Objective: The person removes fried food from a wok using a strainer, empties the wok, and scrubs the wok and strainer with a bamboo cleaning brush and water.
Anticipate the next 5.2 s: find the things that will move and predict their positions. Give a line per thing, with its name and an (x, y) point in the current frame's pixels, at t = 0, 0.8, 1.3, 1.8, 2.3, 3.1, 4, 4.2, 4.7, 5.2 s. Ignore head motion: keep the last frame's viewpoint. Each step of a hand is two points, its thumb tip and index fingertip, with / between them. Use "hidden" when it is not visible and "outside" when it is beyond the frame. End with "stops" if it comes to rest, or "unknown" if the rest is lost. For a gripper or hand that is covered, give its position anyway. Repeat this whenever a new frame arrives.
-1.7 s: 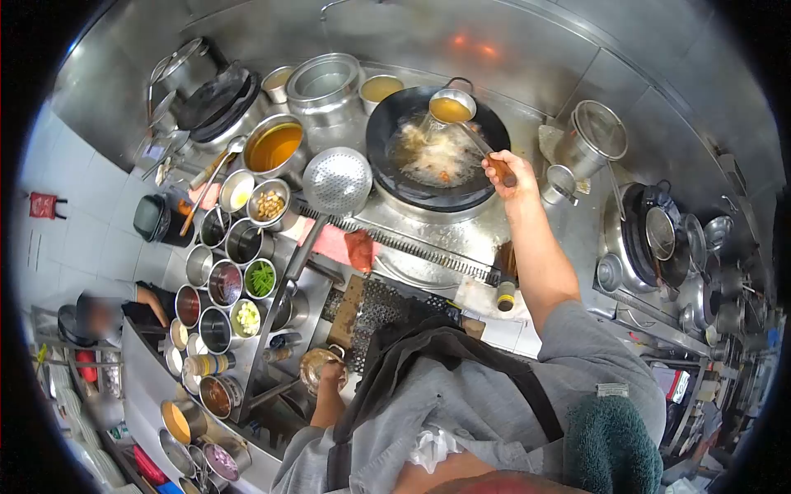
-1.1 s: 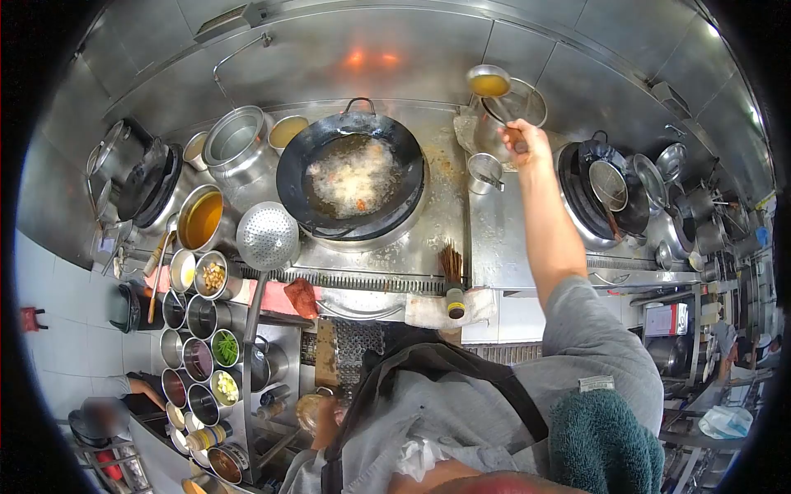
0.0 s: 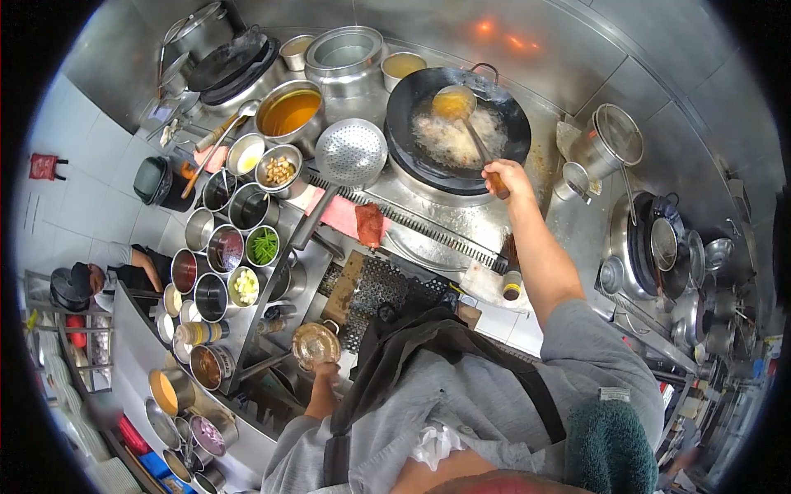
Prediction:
steel ladle with wooden handle: (471, 130) (574, 115) (637, 143) (529, 119) (469, 134) (579, 120) (574, 191) (544, 236) (532, 247) (532, 247)
long-handled wire mesh strainer: (619, 135) (619, 135) (619, 135) (619, 135) (619, 135) (619, 135) (619, 135) (619, 135) (619, 135) (585, 93)
left hand: (340, 366)/(339, 364) (345, 325)/(350, 324) (354, 324)/(350, 324) (341, 330)/(342, 332) (342, 361)/(347, 361) (351, 342)/(352, 342) (343, 331)/(341, 329) (341, 332)/(342, 334) (346, 328)/(344, 331) (353, 338)/(354, 339)
right hand: (487, 167)/(486, 167) (599, 138)/(593, 140) (630, 172)/(629, 175) (548, 191)/(554, 170) (484, 189)/(483, 184) (605, 152)/(601, 151) (555, 277)/(571, 258) (520, 316)/(537, 295) (637, 196)/(648, 191) (582, 193)/(583, 188)

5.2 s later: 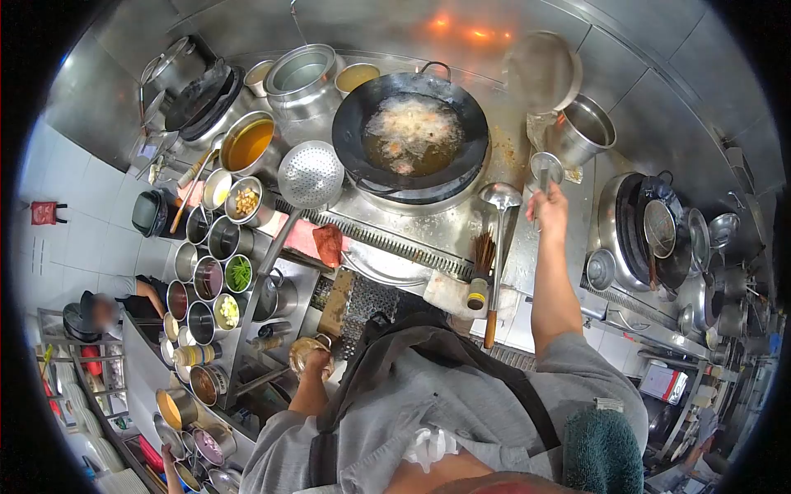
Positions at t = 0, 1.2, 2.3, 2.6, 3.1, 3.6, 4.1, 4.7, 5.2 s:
long-handled wire mesh strainer: (543, 74) (401, 124) (471, 72) (436, 123) (384, 125) (363, 115) (312, 136) (398, 133) (310, 125)
perforated steel skimmer: (310, 175) (310, 175) (310, 175) (310, 174) (305, 179) (317, 184) (321, 193) (313, 186) (310, 192)
batch of fried food pieces: (412, 132) (368, 155) (396, 146) (387, 144) (360, 151) (342, 149) (319, 191) (311, 187) (308, 189)
left hand: (331, 353)/(333, 354) (322, 358)/(324, 359) (267, 293)/(273, 294) (278, 256)/(281, 256) (293, 263)/(292, 257) (301, 276)/(302, 267) (302, 281)/(299, 268) (297, 275)/(298, 269) (290, 281)/(292, 274)
right hand: (540, 188)/(543, 182) (461, 248)/(459, 227) (520, 176)/(518, 164) (473, 213)/(469, 207) (432, 232)/(427, 227) (421, 231)/(415, 218) (419, 235)/(413, 217) (437, 228)/(437, 223) (411, 228)/(401, 208)

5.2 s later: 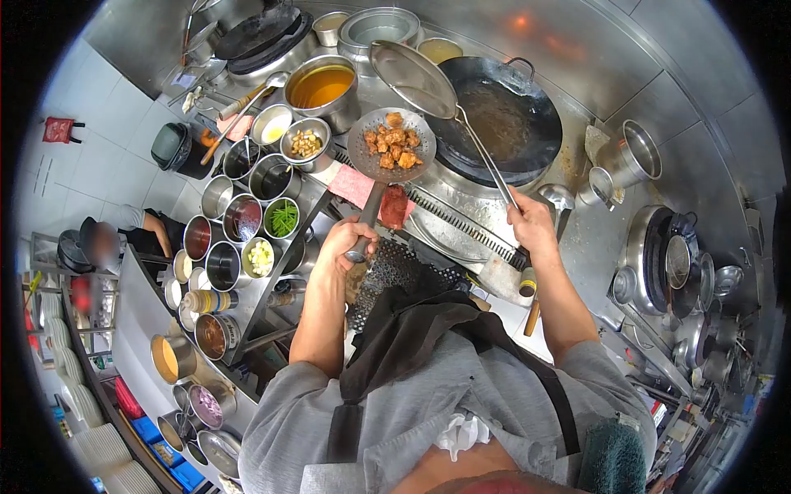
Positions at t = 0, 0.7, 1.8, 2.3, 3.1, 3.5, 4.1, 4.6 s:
long-handled wire mesh strainer: (414, 80) (535, 124) (577, 122) (650, 145) stops
perforated steel skimmer: (391, 147) (379, 135) (378, 136) (378, 136) (377, 132) (326, 244) (216, 493) outside
batch of fried food pieces: (393, 143) (379, 137) (378, 137) (378, 137) (379, 133) (323, 255) (216, 489) (241, 491)
left hand: (372, 232)/(373, 226) (348, 201)/(351, 201) (368, 348)/(365, 349) (398, 209)/(380, 195) (363, 221)/(362, 213) (350, 381)/(344, 358) outside outside
right hand: (512, 204)/(506, 183) (552, 209)/(551, 201) (603, 163)/(605, 162) (646, 199)/(643, 204) (508, 291)/(507, 285) (438, 283)/(433, 279) (387, 338)/(387, 335) (410, 330)/(415, 324)

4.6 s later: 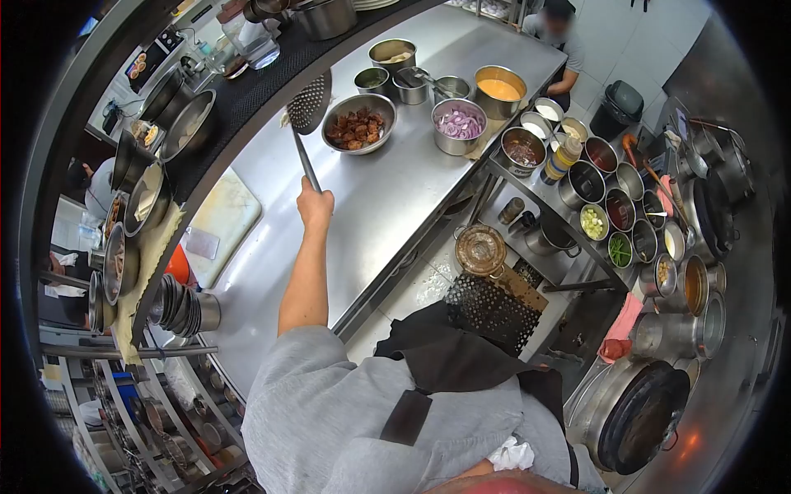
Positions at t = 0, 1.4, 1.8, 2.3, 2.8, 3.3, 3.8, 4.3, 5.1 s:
steel ladle with wooden handle: (556, 473) (556, 473) (556, 473) (556, 473) (556, 473) (556, 473) (562, 487) outside outside
perforated steel skimmer: (309, 99) (654, 342) (652, 332) stops
large black wok: (646, 417) (646, 417) (646, 417) (646, 417) (646, 417) (645, 419) (647, 418) (638, 445) outside
folded dark red cloth: (614, 350) (614, 350) (613, 346) (619, 359) (645, 388) (644, 394) (642, 403) (644, 423) outside
left hand: (324, 195)/(311, 184) (632, 316)/(629, 315) (613, 348)/(615, 346) (617, 363)/(624, 360) (652, 387)/(647, 389) (648, 399)/(648, 399) (641, 406)/(644, 408) (645, 426)/(646, 427) outside
right hand: (534, 367)/(535, 369) (462, 445)/(459, 443) (456, 435)/(452, 430) (478, 446)/(472, 442) (453, 458)/(451, 455) (495, 479)/(492, 482) (518, 486)/(515, 487) outside outside

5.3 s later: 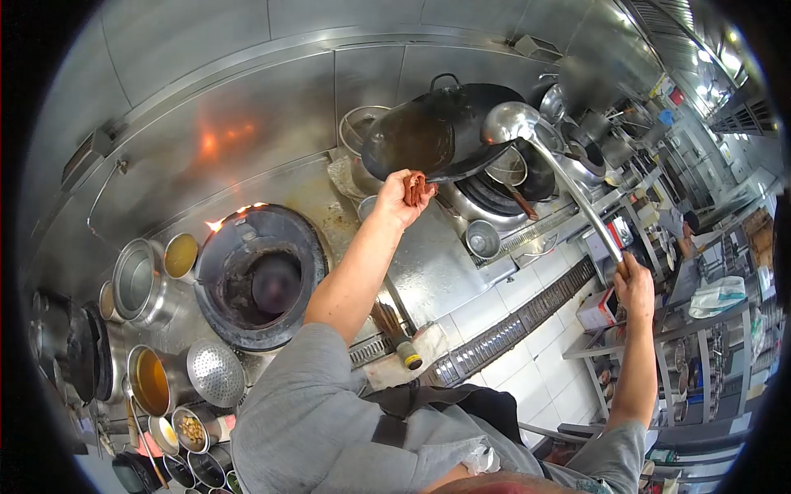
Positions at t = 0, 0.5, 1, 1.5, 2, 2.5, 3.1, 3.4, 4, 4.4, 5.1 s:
steel ladle with wooden handle: (559, 169) (554, 145) (528, 106) (492, 118) (470, 239) (379, 284) (290, 286) (281, 264) (265, 326) (154, 279) (131, 309)
large black wok: (442, 133) (445, 124) (439, 107) (412, 77) (284, 245) (251, 275) stops
folded dark red cloth: (417, 189) (432, 171) (431, 159) (417, 159) (287, 336) (264, 350) (266, 403) (265, 416) stops
left hand: (408, 171)/(421, 174) (426, 156)/(435, 159) (426, 144)/(442, 149) (418, 147)/(444, 154) (292, 334)/(290, 325) (260, 344)/(262, 346) (269, 417)/(258, 414) (275, 426)/(252, 431) (292, 383)/(294, 387) (176, 350)/(168, 347) (138, 341)/(141, 343)
right hand: (621, 273)/(624, 258) (619, 236)/(623, 224) (614, 191)/(617, 182) (587, 222)/(587, 200) (511, 365)/(515, 361) (457, 390)/(461, 389) (358, 349)/(349, 329) (324, 334)/(323, 327) (344, 381)/(336, 376) (414, 375)/(415, 368) (425, 387)/(428, 383)

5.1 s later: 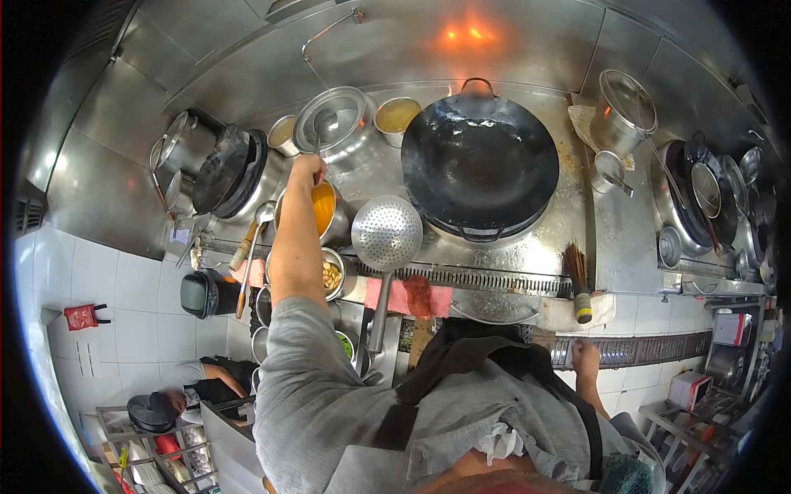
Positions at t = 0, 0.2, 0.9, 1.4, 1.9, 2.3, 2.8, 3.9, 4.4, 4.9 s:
steel ladle with wooden handle: (319, 141) (320, 148) (326, 159) (383, 185) (337, 126) (299, 146) (329, 141) (455, 177) (461, 197) (448, 201)
bamboo cleaning brush: (578, 284) (578, 284) (578, 284) (578, 284) (578, 284) (578, 284) (578, 284) (585, 279) (511, 149) (518, 164)
left hand: (321, 167)/(323, 171) (311, 158)/(310, 162) (284, 197)/(302, 196) (323, 273)/(327, 247) (304, 233)/(296, 207) (303, 179)/(300, 176) (321, 145)/(314, 150) (444, 255)/(433, 244) (411, 233)/(416, 225) (389, 275)/(399, 273)
right hand: (576, 346)/(579, 343) (526, 285)/(530, 275) (513, 280)/(519, 282) (556, 352)/(559, 358) (537, 316)/(540, 314) (541, 327)/(544, 325) (557, 372)/(557, 374) (596, 295)/(595, 285) (531, 148)/(528, 148) (531, 165)/(529, 161)

